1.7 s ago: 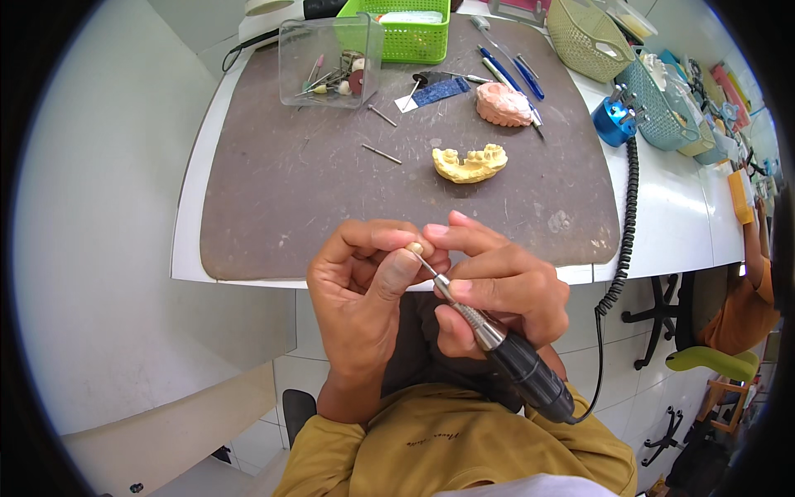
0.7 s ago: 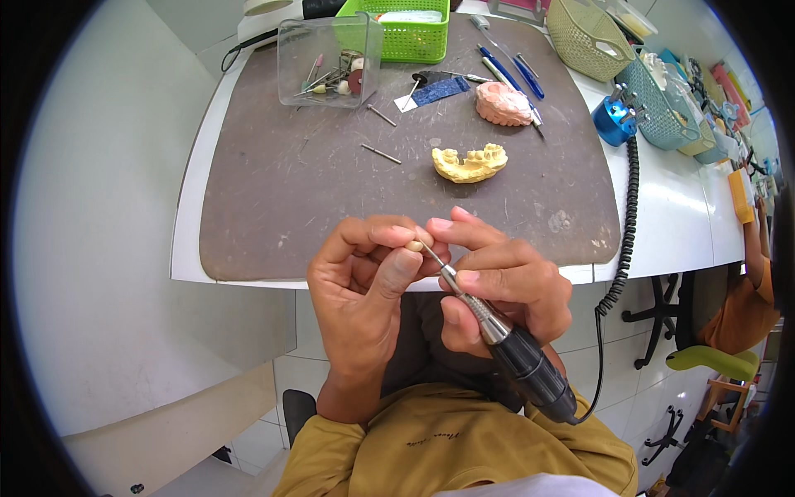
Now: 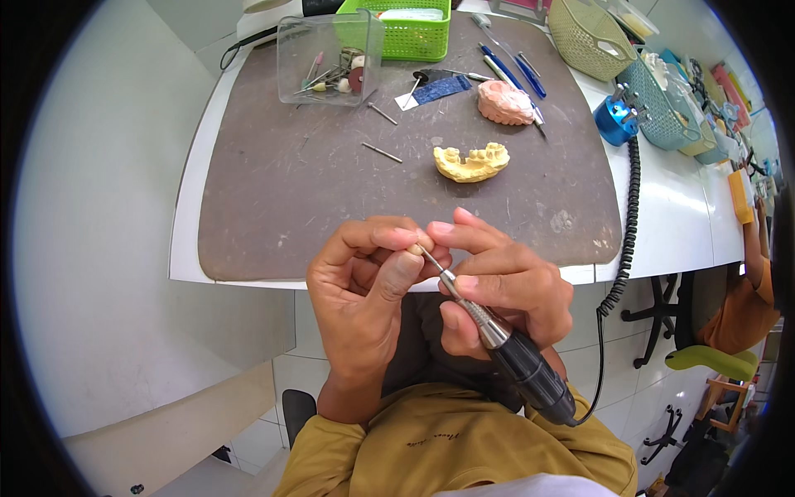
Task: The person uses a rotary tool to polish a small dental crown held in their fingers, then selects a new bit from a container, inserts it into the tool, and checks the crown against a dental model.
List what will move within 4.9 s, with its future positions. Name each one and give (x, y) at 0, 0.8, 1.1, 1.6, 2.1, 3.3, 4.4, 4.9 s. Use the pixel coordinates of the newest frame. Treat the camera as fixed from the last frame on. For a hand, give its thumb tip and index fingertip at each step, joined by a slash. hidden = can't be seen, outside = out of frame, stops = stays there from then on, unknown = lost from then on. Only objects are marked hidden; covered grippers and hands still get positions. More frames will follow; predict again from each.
black and silver rotary handpiece: (514, 354) (515, 355) (513, 357) (514, 357) (517, 356) (543, 286) (525, 357) (524, 356)
small ivory dental crown: (415, 250) (413, 252) (414, 253) (414, 253) (414, 253) (425, 263) stops
left hand: (409, 259)/(399, 239) (409, 259)/(397, 242) (410, 261)/(398, 243) (412, 261)/(400, 243) (412, 261)/(400, 243) (423, 269)/(403, 254) (430, 266)/(408, 256) (430, 266)/(406, 259)
right hand: (425, 301)/(459, 284) (427, 298)/(461, 281) (425, 301)/(459, 284) (427, 300)/(460, 283) (430, 303)/(458, 286) (446, 257)/(450, 216) (435, 301)/(474, 287) (442, 310)/(474, 278)

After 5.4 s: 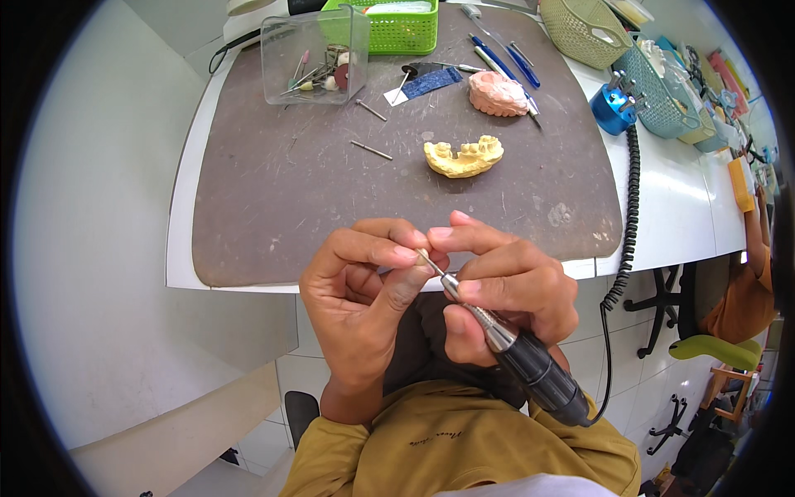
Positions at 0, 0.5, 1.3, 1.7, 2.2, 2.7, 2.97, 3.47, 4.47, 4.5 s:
black and silver rotary handpiece: (523, 357) (523, 358) (522, 356) (539, 351) (545, 271) (589, 272) (658, 216) (575, 118) (591, 60) (591, 60)
left hand: (424, 266)/(398, 260) (423, 268)/(396, 256) (415, 258)/(394, 244) (415, 258)/(394, 244) (427, 268)/(409, 264) (411, 237)/(408, 223) (421, 246)/(424, 239) (432, 150)/(430, 141) (434, 191)/(436, 146) (434, 193)/(437, 150)
right hand: (430, 300)/(466, 283) (436, 317)/(466, 277) (432, 298)/(466, 283) (450, 304)/(483, 282) (424, 257)/(442, 213) (515, 217)/(472, 191) (619, 212)/(594, 225) (570, 141)/(584, 120) (504, 104)/(495, 97) (503, 106)/(494, 100)

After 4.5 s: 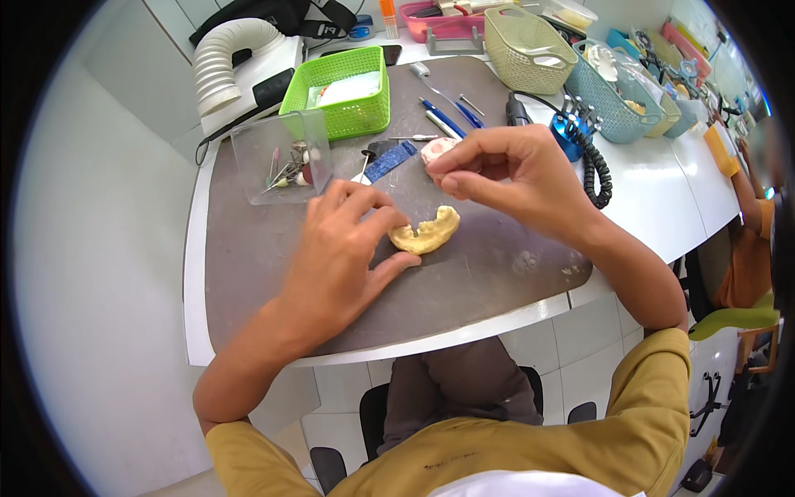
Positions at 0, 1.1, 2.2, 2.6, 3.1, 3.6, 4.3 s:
yellow dental model: (425, 235) (419, 214) stops
left hand: (407, 264)/(403, 226) (414, 238)/(397, 183) (412, 234)/(399, 183) (416, 236)/(404, 183) stops
right hand: (449, 178)/(443, 173) (445, 207)/(442, 197) (442, 187)/(442, 200) (436, 206)/(435, 213) stops

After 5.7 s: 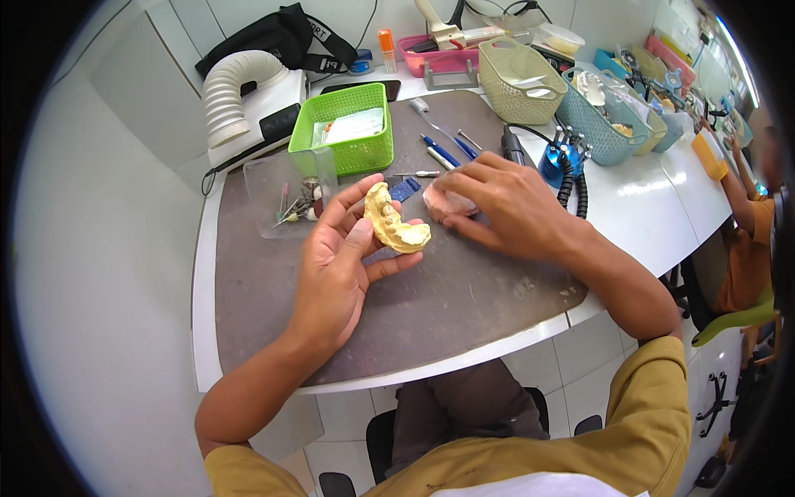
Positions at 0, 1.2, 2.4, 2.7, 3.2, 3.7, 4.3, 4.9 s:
small ivory dental crown: (388, 212) hidden (408, 206) (408, 206) (411, 202) (413, 204) (417, 209) (411, 217)
yellow dental model: (391, 226) (395, 248) (400, 217) (400, 216) (400, 212) (400, 215) (404, 218) (398, 226)
pink dental model: (448, 201) (440, 234) (436, 217) (435, 218) (438, 214) (439, 218) stops
left hand: (374, 214)/(377, 179) (384, 229)/(395, 201) (400, 232)/(387, 189) (399, 231)/(387, 190) (411, 249)/(387, 177) (410, 243)/(389, 181) (416, 255)/(390, 180) (421, 267)/(377, 191)
right hand: (457, 221)/(445, 186) (451, 255)/(438, 220) (456, 245)/(432, 184) (451, 257)/(430, 183) (452, 256)/(434, 179) unknown

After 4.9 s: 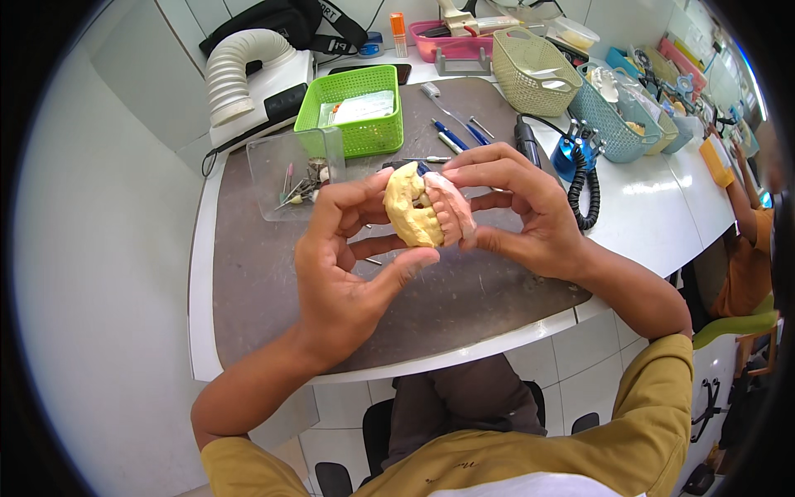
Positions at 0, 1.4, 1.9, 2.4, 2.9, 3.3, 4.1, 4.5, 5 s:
yellow dental model: (410, 210) (438, 222) (460, 237) (481, 242) (466, 249) (367, 296) (335, 276) (332, 281) (340, 277)
pink dental model: (451, 209) (447, 192) (410, 227) (426, 244) (433, 238) (336, 290) (312, 268) (314, 274) (313, 276)
blue and red articulating paper strip: (422, 168) (422, 168) (422, 168) (422, 168) (422, 168) (422, 168) (408, 185) (387, 262) (383, 241)
left hand: (433, 255)/(389, 173) (463, 287)/(416, 186) (432, 265)/(413, 194) (430, 276)/(396, 200) (435, 271)/(431, 210) (350, 321)/(336, 275) (309, 298)/(309, 247) (313, 298)/(318, 254) (335, 293)/(322, 250)
right hand: (467, 241)/(449, 169) (458, 261)/(445, 168) (461, 273)/(434, 185) (461, 279)/(440, 192) (459, 281)/(443, 205) (446, 265)/(431, 222) (428, 172)/(429, 167) (401, 237)/(405, 240) (409, 238)/(402, 227)

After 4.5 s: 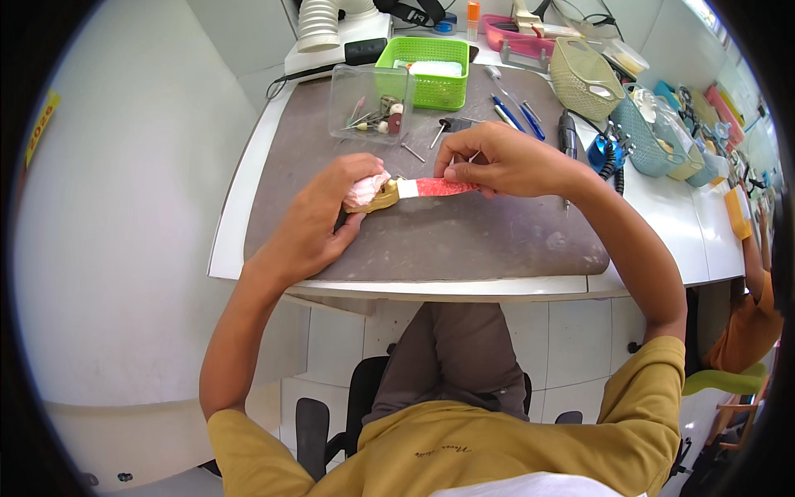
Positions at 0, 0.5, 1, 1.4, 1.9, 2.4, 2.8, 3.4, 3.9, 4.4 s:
blue and red articulating paper strip: (437, 188) (439, 168) (407, 197) (399, 181) (396, 179) (393, 178) (395, 175) (396, 177) (396, 173) (411, 163)
left hand: (356, 214)/(377, 169) (381, 208)/(380, 167) (374, 190)/(379, 169) (372, 194)/(379, 169) (371, 192)/(378, 165) (371, 187)/(378, 165) unknown
right hand: (451, 174)/(452, 180) (457, 177)/(452, 168) (412, 173)/(410, 185) (404, 167)/(404, 178) (397, 166)/(400, 179) (397, 166)/(396, 176) (397, 163)/(396, 174) (392, 163)/(397, 164) (392, 161)/(398, 162) (410, 141)/(411, 145)

